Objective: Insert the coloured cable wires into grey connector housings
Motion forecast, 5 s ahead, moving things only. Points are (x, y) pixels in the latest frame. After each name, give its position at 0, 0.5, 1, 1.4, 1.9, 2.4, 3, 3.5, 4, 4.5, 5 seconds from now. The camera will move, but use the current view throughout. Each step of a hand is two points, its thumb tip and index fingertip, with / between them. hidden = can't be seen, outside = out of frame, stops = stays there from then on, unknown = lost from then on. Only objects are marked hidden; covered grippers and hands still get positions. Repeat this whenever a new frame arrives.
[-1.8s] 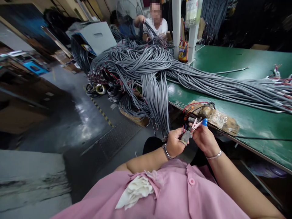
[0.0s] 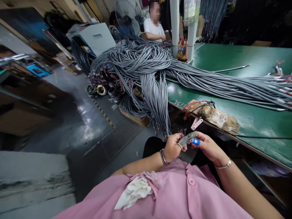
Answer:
bunch of grey cables with coloured wires: (183, 137) (185, 140) (182, 136) (186, 130) (185, 132) (185, 130) (186, 133) (179, 150) (176, 109) hidden hidden
left hand: (189, 138)/(187, 146) (192, 143)/(189, 151) (186, 136)/(187, 144) (191, 132)/(192, 138) (190, 133)/(190, 140) (188, 133)/(189, 136) (189, 136)/(187, 140) (179, 156)/(182, 151) (178, 112)/(180, 110) (181, 81)/(182, 76) (204, 76)/(205, 71)
right hand: (193, 141)/(190, 139) (190, 138)/(190, 139) (193, 135)/(192, 139) (203, 119)/(195, 124) (206, 119)/(194, 122) (204, 120)/(195, 123) (205, 118)/(195, 122) (213, 132)/(207, 131) (236, 108)/(231, 110) (232, 109)/(228, 113) (231, 108)/(226, 111)

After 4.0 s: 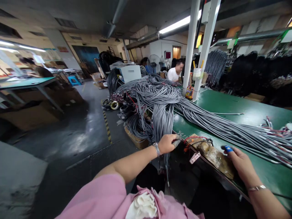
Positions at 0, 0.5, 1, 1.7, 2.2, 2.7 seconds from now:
bunch of grey cables with coloured wires: hidden hidden hidden (245, 142) (245, 153) (265, 157)
left hand: (179, 142)/(181, 141) (185, 116)/(186, 113) (204, 116)/(205, 113) (197, 117)/(197, 114) (189, 135)/(188, 131) (205, 129)/(204, 125)

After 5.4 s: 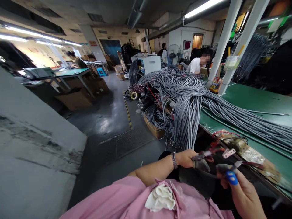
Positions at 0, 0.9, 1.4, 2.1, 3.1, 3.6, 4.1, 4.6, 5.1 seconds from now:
bunch of grey cables with coloured wires: (203, 156) (201, 146) (208, 150) (215, 167) (207, 154) (206, 153) (207, 152) (203, 149) (210, 157)
left hand: (205, 170)/(205, 171) (216, 159)/(216, 160) (219, 160)/(213, 162) (214, 173)/(209, 171) (218, 171)/(210, 171) (217, 167)/(208, 166) (218, 168)/(211, 168) (217, 161)/(211, 164) (219, 171)/(212, 170)
right hand: (226, 179)/(220, 175) (212, 172)/(205, 179) (207, 168)/(203, 174) (219, 168)/(218, 171) (220, 165)/(216, 165) (220, 164)/(217, 164) (219, 164)/(220, 167) (223, 162)/(221, 166) (218, 165)/(217, 165)

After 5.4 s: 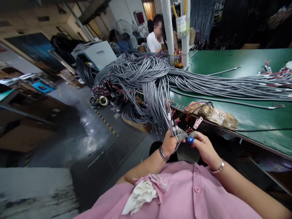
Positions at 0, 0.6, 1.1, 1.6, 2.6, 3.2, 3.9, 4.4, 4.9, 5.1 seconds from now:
bunch of grey cables with coloured wires: (174, 130) (179, 133) (173, 131) (178, 133) (173, 129) (176, 130) (174, 128) (177, 126) (182, 124) (182, 124)
left hand: (186, 134)/(184, 139) (189, 142)/(185, 143) (187, 137)/(183, 141) (189, 142)/(183, 145) (186, 137)/(182, 141) (188, 136)/(184, 141) (186, 134)/(183, 138) (190, 134)/(187, 137) (195, 130)/(192, 137) (195, 130)/(193, 137)
right hand: (189, 139)/(189, 141) (188, 138)/(187, 137) (194, 134)/(189, 133) (188, 133)/(190, 135) (196, 128)/(191, 133) (188, 134)/(189, 136) (194, 134)/(191, 134) (205, 124)/(196, 129) (205, 118)/(194, 124) (204, 117)/(194, 122)

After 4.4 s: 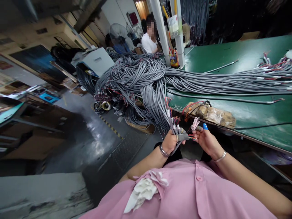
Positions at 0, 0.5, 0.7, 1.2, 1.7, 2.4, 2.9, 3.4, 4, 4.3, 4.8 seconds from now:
left hand: (188, 135)/(186, 138) (193, 132)/(191, 138) (193, 132)/(191, 138) (192, 132)/(190, 139) (190, 135)/(188, 142) (193, 134)/(190, 140) (191, 136)/(189, 142) (192, 133)/(190, 140) (192, 134)/(189, 141) (189, 135)/(188, 142) (192, 132)/(191, 139)
right hand: (202, 125)/(194, 130) (202, 119)/(192, 125) (201, 118)/(192, 123) (200, 118)/(192, 122) (200, 119)/(193, 122) (200, 117)/(194, 122) (202, 119)/(194, 123) (200, 118)/(194, 122) (203, 118)/(194, 122) (198, 120)/(193, 122) (200, 119)/(192, 124)

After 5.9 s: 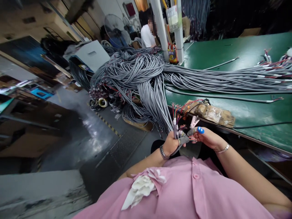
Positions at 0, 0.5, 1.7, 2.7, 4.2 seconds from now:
bunch of grey cables with coloured wires: (177, 131) (184, 134) (173, 131) (170, 130) (174, 132)
left hand: (189, 138)/(186, 143) (191, 145)/(187, 148) (186, 136)/(183, 143) (182, 134)/(182, 139) (186, 139)/(181, 143)
right hand: (197, 129)/(191, 135) (186, 137)/(185, 137) (190, 136)/(187, 134) (195, 129)/(190, 132) (185, 132)/(186, 134)

